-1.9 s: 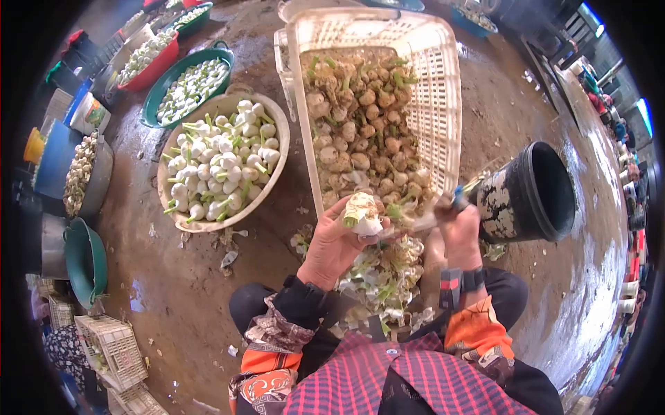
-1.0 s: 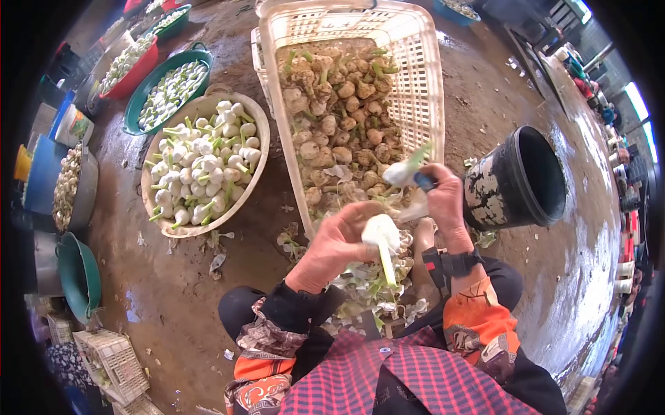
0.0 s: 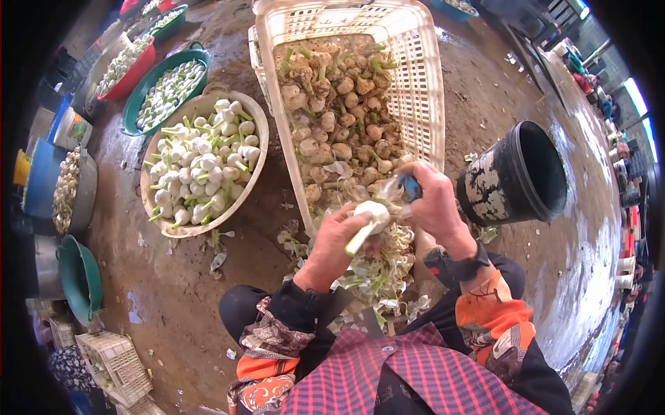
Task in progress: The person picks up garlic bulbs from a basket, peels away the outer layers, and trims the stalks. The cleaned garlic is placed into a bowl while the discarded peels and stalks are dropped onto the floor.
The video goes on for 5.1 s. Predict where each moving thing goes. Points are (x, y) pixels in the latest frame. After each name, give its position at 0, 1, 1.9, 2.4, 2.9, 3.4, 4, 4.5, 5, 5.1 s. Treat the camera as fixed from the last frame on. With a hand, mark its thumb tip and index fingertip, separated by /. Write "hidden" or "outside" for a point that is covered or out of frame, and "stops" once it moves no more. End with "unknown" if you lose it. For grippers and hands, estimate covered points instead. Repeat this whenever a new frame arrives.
blue-handled knife: (409, 187) (390, 252) (379, 185) (396, 203) (400, 209) (398, 200) (386, 219) (395, 182) (397, 217) (403, 219)
garlic bulb with long pale stalk: (371, 217) (378, 223) hidden hidden (360, 249) (365, 254) (358, 249) (364, 276) hidden hidden
garlic bulb with green stalk: hidden hidden (354, 195) (367, 202) (374, 207) (383, 218) (368, 212) (397, 257) (381, 209) (387, 210)
left hand: (367, 216)/(377, 207) (380, 227)/(372, 190) (369, 210)/(343, 182) (378, 220)/(361, 186) (357, 202)/(377, 205) (372, 222)/(383, 207) (364, 212)/(372, 198) (392, 257)/(394, 211) (372, 210)/(374, 195) (380, 216)/(378, 195)
right hand: (405, 195)/(403, 174) (406, 239)/(401, 236) (368, 172)/(359, 166) (390, 192)/(381, 174) (389, 200)/(384, 194) (391, 197)/(383, 193) (400, 227)/(387, 205) (400, 196)/(396, 185) (400, 207)/(376, 203) (403, 207)/(381, 202)

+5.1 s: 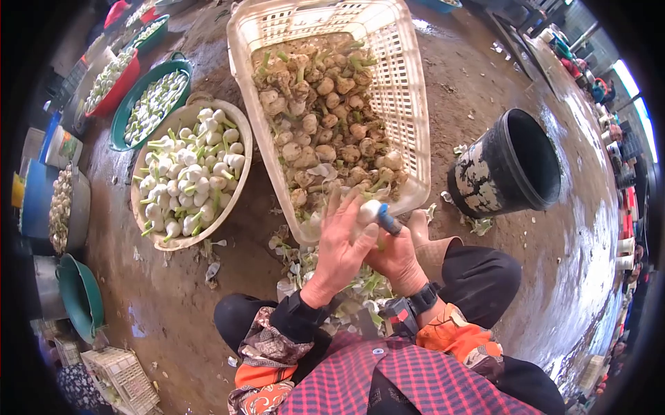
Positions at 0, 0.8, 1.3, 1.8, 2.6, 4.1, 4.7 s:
blue-handled knife: (388, 220) (378, 184) (366, 206) (379, 213) (368, 246) (381, 193) (385, 174)
left hand: (362, 219)/(359, 198) (354, 215)/(357, 211) (364, 224)/(341, 193) (370, 226)/(351, 198) (341, 219)/(352, 198) (327, 205)/(336, 207) (326, 212)/(345, 207)
right hand: (387, 207)/(365, 203) (381, 179)/(377, 177) (360, 195)/(353, 183) (373, 205)/(369, 201) (374, 230)/(370, 222) (377, 196)/(365, 181) (381, 193)/(367, 181)

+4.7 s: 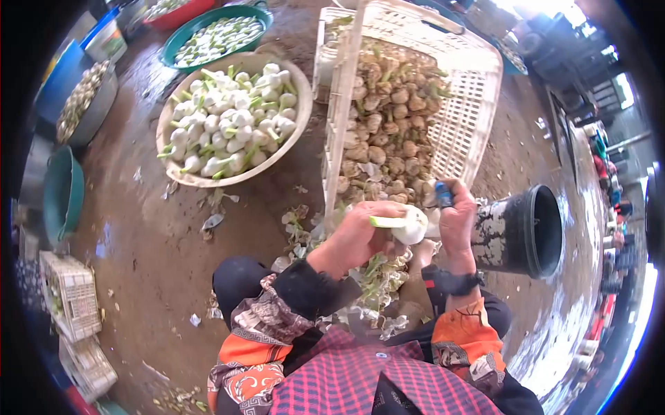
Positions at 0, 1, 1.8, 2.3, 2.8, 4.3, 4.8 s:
blue-handled knife: (443, 194) (440, 187) (396, 188) (405, 188) (414, 206) (429, 222) (421, 215)
garlic bulb with green stalk: (409, 224) (418, 246) (387, 235) (383, 228) hidden hidden (379, 221)
garlic bulb with short stalk: hidden hidden hidden hidden (396, 192) (411, 212) (393, 181)
left hand: (396, 205)/(411, 208) (422, 254)/(418, 204) (391, 221)/(395, 212) (386, 203)/(387, 202) (401, 204)/(394, 179) (413, 230)/(405, 188) (374, 178)/(396, 176)
right hand: (432, 209)/(426, 194) (436, 198)/(432, 180) (402, 188)/(403, 179) (408, 186)/(408, 176) (419, 213)/(416, 190) (432, 225)/(429, 209) (431, 214)/(421, 206)

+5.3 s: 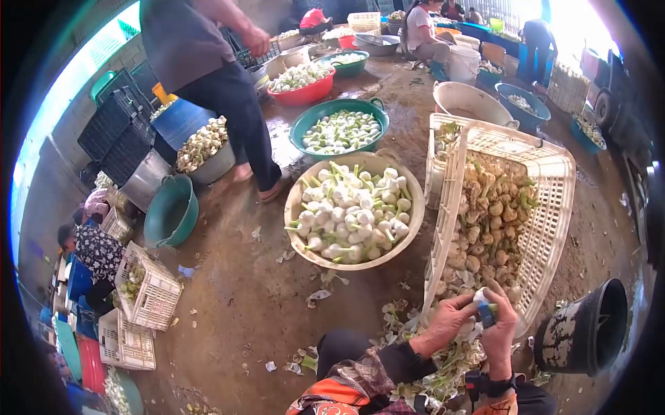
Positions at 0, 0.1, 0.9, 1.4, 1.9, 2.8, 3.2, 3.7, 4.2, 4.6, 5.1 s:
blue-handled knife: (486, 313) (501, 309) (520, 318) (503, 321) (501, 323) (468, 343) (629, 297) (487, 286) (494, 290) (492, 309) (489, 317)
garlic bulb with short stalk: (482, 299) (487, 301) (505, 309) (490, 313) (491, 315) (474, 327) (618, 302) hidden hidden hidden hidden
small garlic bulb with stalk: hidden hidden hidden hidden hidden hidden hidden hidden (494, 278) (482, 296) (480, 301)
left hand: (477, 301)/(481, 294) (479, 305)/(483, 298) (476, 307)/(479, 311) (478, 318)/(478, 316) (482, 321)/(480, 319) (466, 297)/(479, 295) (467, 323)/(475, 321) (476, 323)/(479, 313) (477, 311)/(476, 302) (479, 306)/(477, 291) (480, 309)/(474, 298)
right hand: (485, 305)/(490, 287) (496, 304)/(497, 289) (522, 306)/(511, 299) (504, 311)/(499, 305) (500, 321)/(499, 307) (469, 334)/(481, 312) (621, 299)/(621, 292) (493, 283)/(491, 286) (496, 288)/(502, 272) (491, 313)/(494, 292) (489, 316)/(491, 302)

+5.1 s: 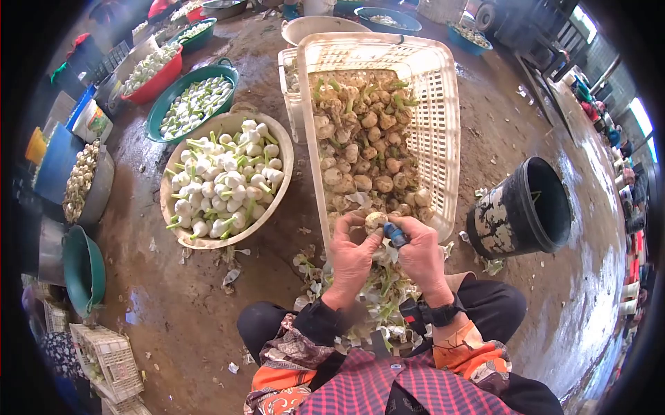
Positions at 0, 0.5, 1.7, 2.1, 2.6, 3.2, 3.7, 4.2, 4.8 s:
blue-handled knife: (395, 234) (404, 226) (412, 235) (429, 233) (417, 212) (388, 224) (392, 239) (355, 221) (410, 251)
small garlic bulb with stalk: (376, 221) (383, 223) (393, 234) (389, 242) (376, 262) (391, 287) (380, 276) (369, 265) (281, 269)
left hand: (381, 230)/(368, 220) (375, 227)/(373, 216) (387, 237)/(390, 223) (374, 234)/(387, 233) (376, 248)/(381, 237) (398, 275)/(404, 265) (419, 282)/(421, 284) (372, 236)/(368, 227) (396, 252)/(385, 225)
right hand: (395, 234)/(390, 218) (404, 229)/(402, 226) (404, 229)/(399, 228) (429, 220)/(421, 215) (417, 216)/(411, 209) (394, 223)/(387, 206) (388, 241)/(384, 231) (357, 221)/(353, 208) (410, 248)/(408, 244)

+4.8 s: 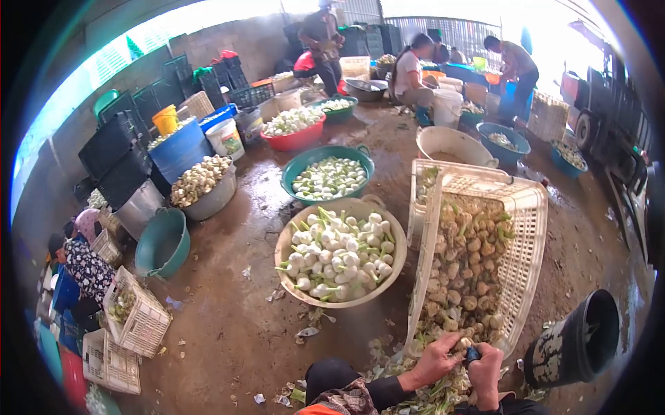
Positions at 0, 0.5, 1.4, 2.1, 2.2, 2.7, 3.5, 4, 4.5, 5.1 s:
blue-handled knife: (473, 355) (441, 363) (438, 361) (441, 364) (446, 356) (467, 355) (479, 346) (447, 355) (462, 358) (472, 360)
small garlic bulb with stalk: (378, 337) (315, 307) hidden hidden (224, 342) hidden hidden (372, 349) hidden hidden
small brownish garlic bulb: (463, 344) (308, 283) hidden (174, 373) (215, 329) (457, 338) (151, 393) (379, 319) (241, 316) (450, 341)
left hand: (463, 353)/(462, 331) (299, 288)/(307, 283) outside (170, 372)/(178, 369) (209, 331)/(219, 327) (458, 335)/(466, 332) (135, 379)/(143, 377) (383, 320)/(387, 311) (290, 337)/(294, 326) (454, 338)/(455, 329)
right hand: (473, 353)/(472, 350) (448, 365)/(448, 361) (435, 361)/(437, 361) (438, 362)/(439, 361) (446, 358)/(443, 350) (460, 354)/(464, 336) (480, 351)/(473, 338) (445, 354)/(441, 336) (468, 353)/(464, 338) (468, 355)/(470, 342)

